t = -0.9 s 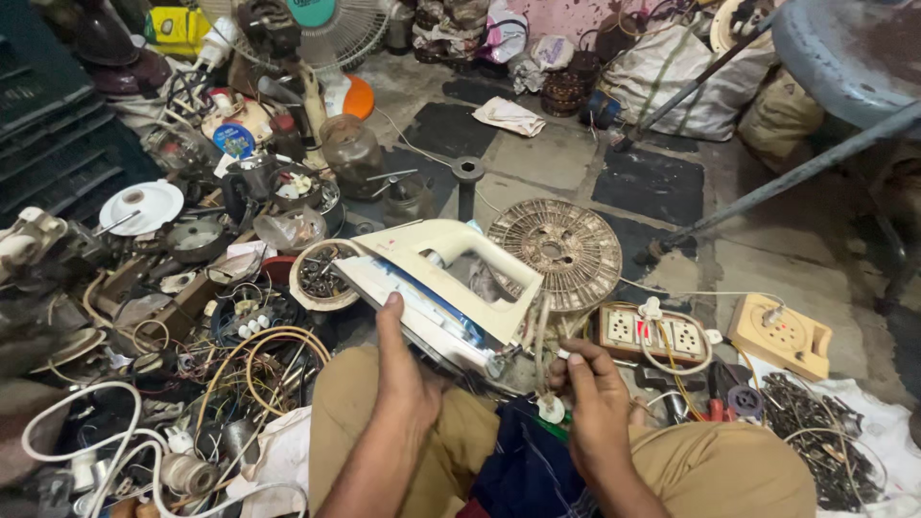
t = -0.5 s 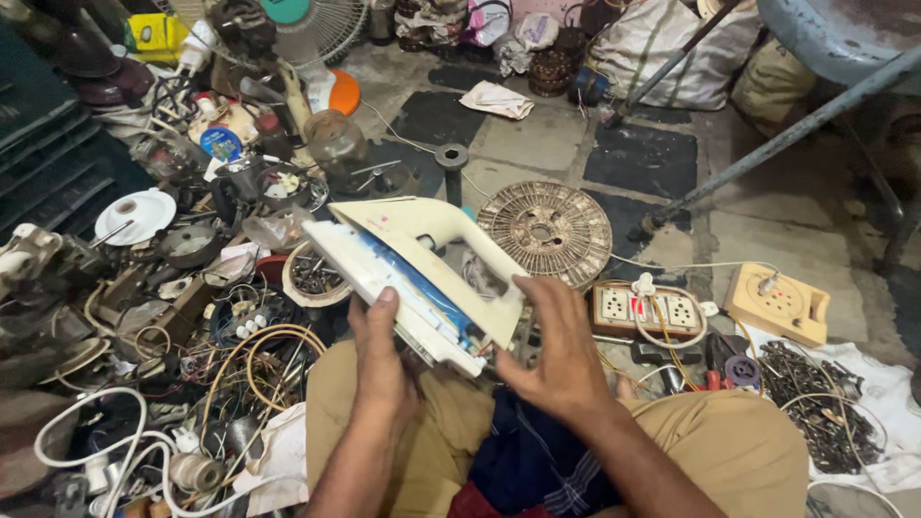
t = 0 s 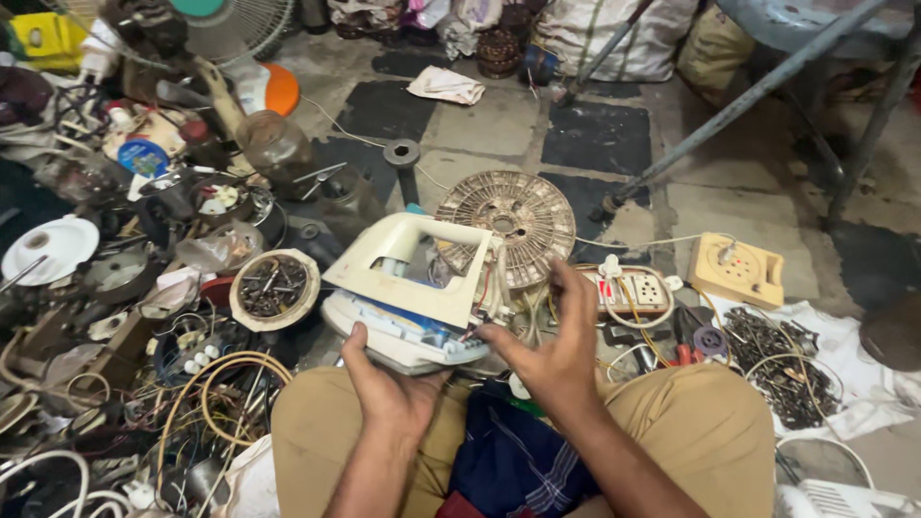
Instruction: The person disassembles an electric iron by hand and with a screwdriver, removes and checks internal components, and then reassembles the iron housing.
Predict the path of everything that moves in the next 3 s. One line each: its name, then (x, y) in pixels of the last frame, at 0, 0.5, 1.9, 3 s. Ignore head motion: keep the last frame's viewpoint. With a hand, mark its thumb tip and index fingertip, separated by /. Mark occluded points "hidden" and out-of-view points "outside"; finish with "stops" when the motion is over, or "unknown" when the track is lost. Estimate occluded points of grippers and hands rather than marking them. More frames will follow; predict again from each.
cream and blue electric iron: (410, 295) (381, 379) (364, 397) (371, 390)
left hand: (360, 326)/(404, 298) (355, 446)/(364, 387) (192, 370)/(190, 381) (320, 404)/(291, 359)
right hand: (491, 329)/(556, 266) (467, 405)/(450, 379) (440, 417)/(429, 384) (449, 412)/(444, 370)

